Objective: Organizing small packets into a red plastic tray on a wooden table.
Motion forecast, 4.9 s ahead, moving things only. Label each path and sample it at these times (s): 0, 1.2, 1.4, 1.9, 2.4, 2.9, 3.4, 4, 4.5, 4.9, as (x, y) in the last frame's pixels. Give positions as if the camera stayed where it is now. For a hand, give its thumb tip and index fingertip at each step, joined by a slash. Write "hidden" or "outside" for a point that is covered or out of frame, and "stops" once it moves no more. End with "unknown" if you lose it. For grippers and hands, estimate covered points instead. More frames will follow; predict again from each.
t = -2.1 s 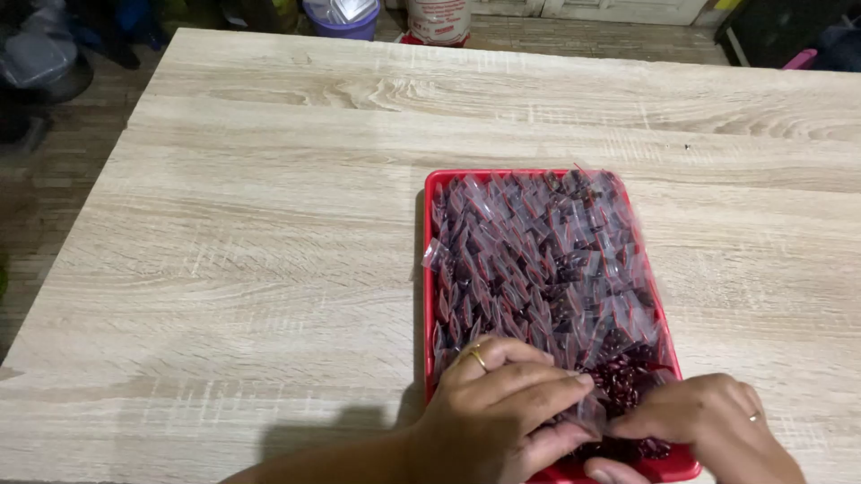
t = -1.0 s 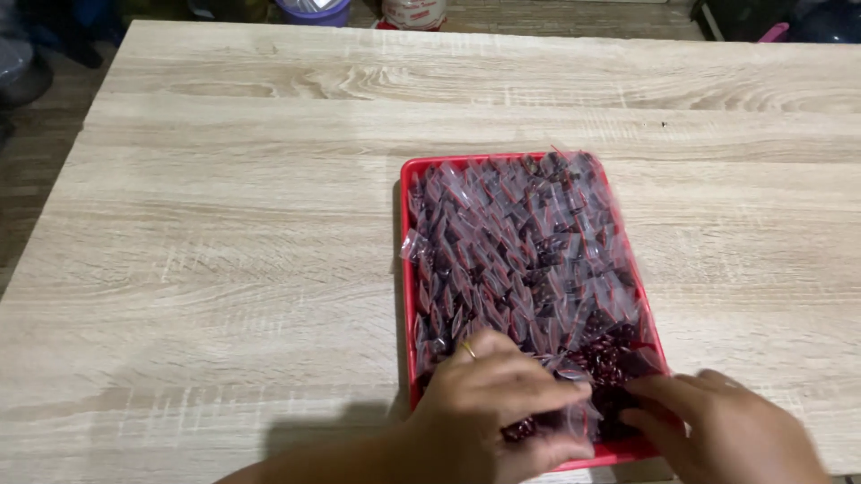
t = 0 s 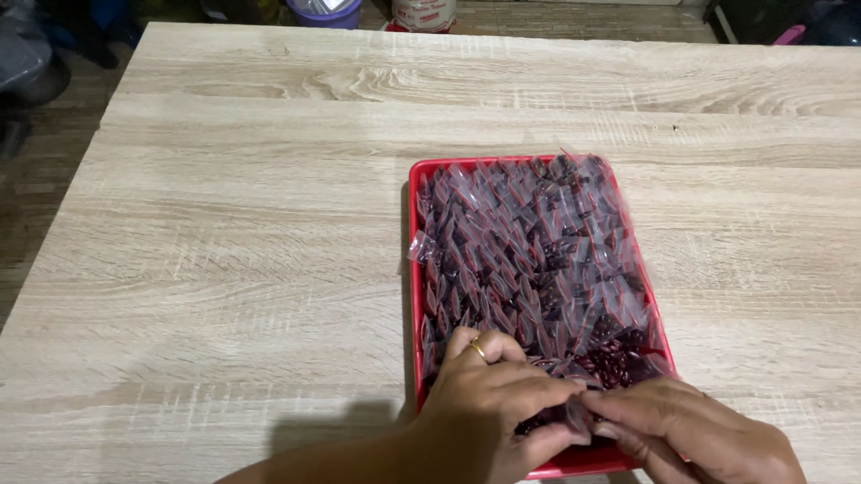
small clear zip packet of dark red beans: (573, 415) (574, 406) (579, 403) (578, 403) (577, 406) (570, 397) (659, 394) (656, 355) hidden hidden
left hand: (588, 433)/(579, 385) (587, 419)/(580, 376) (581, 412)/(581, 374) (581, 415)/(577, 378) (579, 413)/(577, 387) (581, 387)/(578, 358) (582, 393)/(578, 358) (579, 394)/(581, 361) (575, 388)/(575, 358) (576, 386)/(577, 356)
right hand: (608, 431)/(587, 395) (626, 407)/(614, 370) (619, 421)/(603, 381) (626, 426)/(594, 377) (636, 439)/(563, 384) (575, 410)/(572, 396) (692, 417)/(682, 400) (663, 352)/(672, 344) (615, 333)/(636, 337) (625, 327)/(636, 330)

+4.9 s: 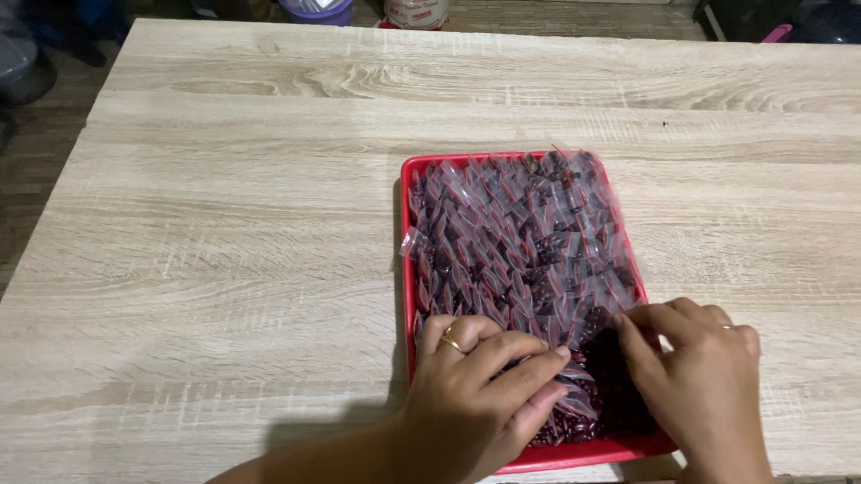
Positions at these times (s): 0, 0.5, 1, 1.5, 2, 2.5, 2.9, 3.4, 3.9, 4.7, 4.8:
small clear zip packet of dark red beans: (608, 320) (608, 323) (559, 370) (560, 386) (558, 386) (567, 388) (575, 392) (565, 396) (571, 400) (562, 387) (560, 384)
left hand: (565, 383)/(566, 353) (567, 385)/(564, 352) (578, 403)/(555, 335) (564, 389)/(558, 360) (578, 396)/(562, 346) (570, 402)/(574, 356) (573, 402)/(574, 364) (592, 420)/(575, 360) (591, 425)/(577, 366) (573, 397)/(562, 355) (570, 388)/(558, 352)
right hand: (615, 323)/(626, 326) (624, 323)/(629, 324) (580, 388)/(586, 392) (571, 408)/(580, 379) (567, 408)/(560, 378) (596, 401)/(588, 370) (623, 374)/(625, 358) (587, 423)/(585, 390) (617, 417)/(584, 393) (548, 401)/(554, 387) (550, 406)/(553, 379)

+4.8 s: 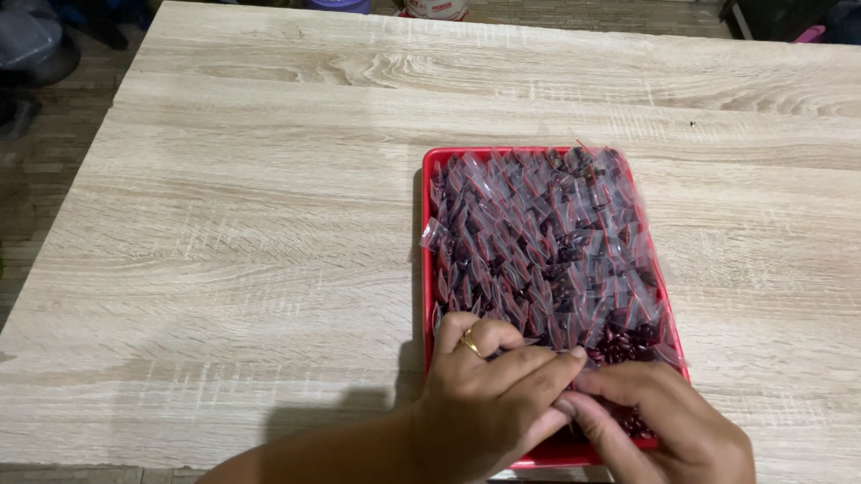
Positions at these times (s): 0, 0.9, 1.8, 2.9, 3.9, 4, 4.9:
small clear zip packet of dark red beans: (580, 383) (672, 389) hidden hidden hidden hidden hidden
small clear zip packet of dark red beans: hidden hidden (604, 336) (580, 399) (583, 394) (587, 392) (606, 359)
left hand: (590, 388)/(581, 351) (599, 400)/(581, 349) (588, 382)/(584, 347) (600, 432)/(595, 369) (605, 418)/(595, 363) (604, 421)/(590, 360) (595, 378)/(582, 341)
right hand: (568, 405)/(573, 378) (702, 417)/(686, 404) (604, 351)/(619, 363) (582, 397)/(584, 354) (623, 413)/(618, 370) (617, 382)/(626, 350) (625, 364)/(629, 366)

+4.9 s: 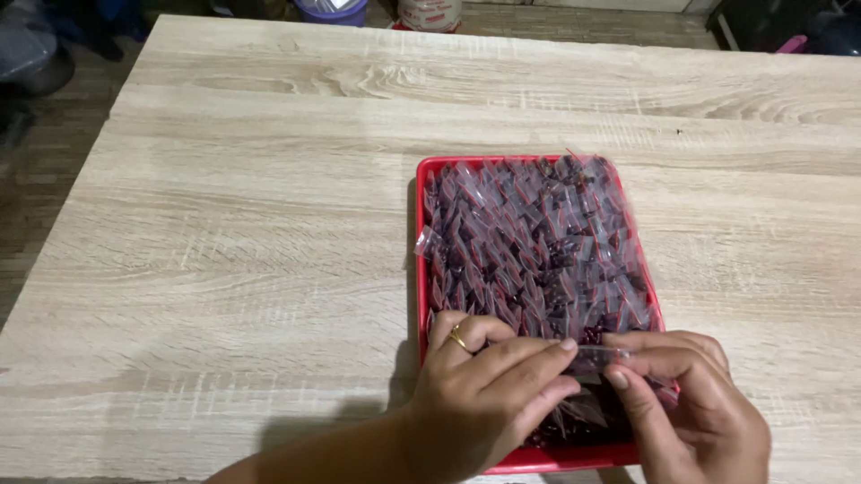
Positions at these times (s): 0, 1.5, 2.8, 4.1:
small clear zip packet of dark red beans: hidden (603, 324) (575, 391) (680, 419)
left hand: (585, 381)/(571, 345) (587, 383)/(573, 344) (572, 390)/(578, 362) (586, 388)/(574, 342)
right hand: (615, 367)/(618, 369) (603, 326)/(639, 340) (571, 400)/(588, 391) (714, 446)/(710, 433)

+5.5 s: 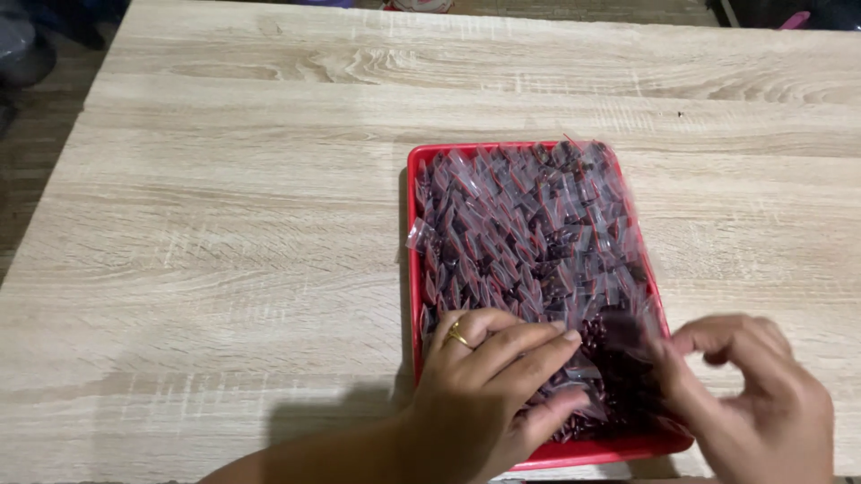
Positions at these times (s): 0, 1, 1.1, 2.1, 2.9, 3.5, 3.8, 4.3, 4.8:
small clear zip packet of dark red beans: (632, 331) (555, 363) (555, 361) (571, 388) (566, 381) (581, 383) (568, 364) (563, 356) (581, 386)
left hand: (590, 390)/(576, 336) (572, 374)/(556, 337) (571, 370)/(556, 332) (580, 392)/(571, 353) (565, 395)/(568, 353) (578, 413)/(586, 348) (571, 374)/(559, 330) (567, 365)/(557, 324) (582, 393)/(576, 349)
right hand: (660, 348)/(674, 359) (518, 437)/(517, 420) (516, 439)/(515, 414) (604, 398)/(582, 379) (556, 391)/(566, 384) (587, 395)/(588, 396) (610, 393)/(615, 375) (526, 435)/(525, 416) (616, 400)/(616, 373)

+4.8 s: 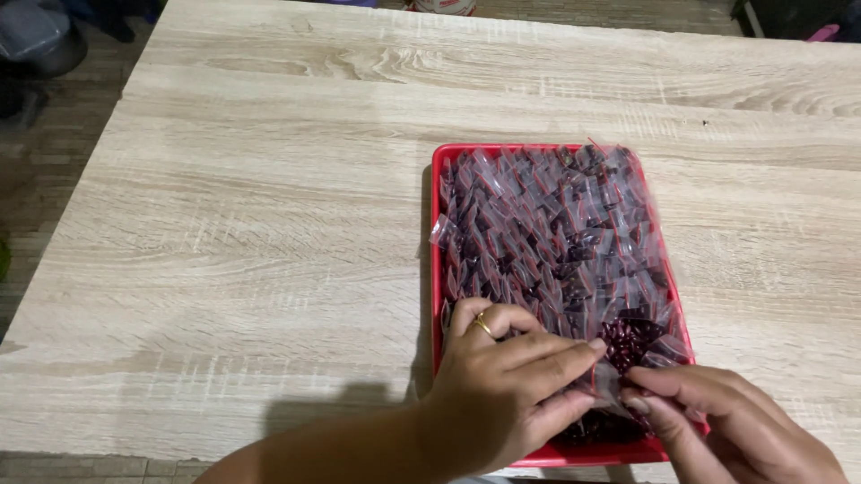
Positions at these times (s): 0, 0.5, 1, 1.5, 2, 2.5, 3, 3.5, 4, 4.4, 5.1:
small clear zip packet of dark red beans: (601, 383) (598, 381) (598, 379) (592, 377) (738, 386) (669, 388) hidden hidden hidden hidden hidden
small clear zip packet of dark red beans: hidden hidden hidden hidden hidden hidden hidden (610, 316) (618, 323) (617, 356) (579, 363)
left hand: (603, 390)/(599, 346) (596, 388)/(597, 341) (591, 381)/(595, 340) (593, 377)/(594, 341) (605, 383)/(590, 342) (606, 391)/(597, 353) (601, 376)/(596, 346) (595, 372)/(592, 344) (596, 374)/(593, 344) (616, 403)/(600, 335) (596, 376)/(586, 338)
right hand: (636, 399)/(637, 372) (629, 397)/(631, 369) (623, 388)/(611, 362) (579, 392)/(590, 371) (813, 467)/(779, 402) (677, 413)/(678, 393) (664, 384)/(707, 383) (607, 322)/(626, 326) (619, 333)/(633, 343) (641, 384)/(647, 384) (583, 436)/(596, 417)

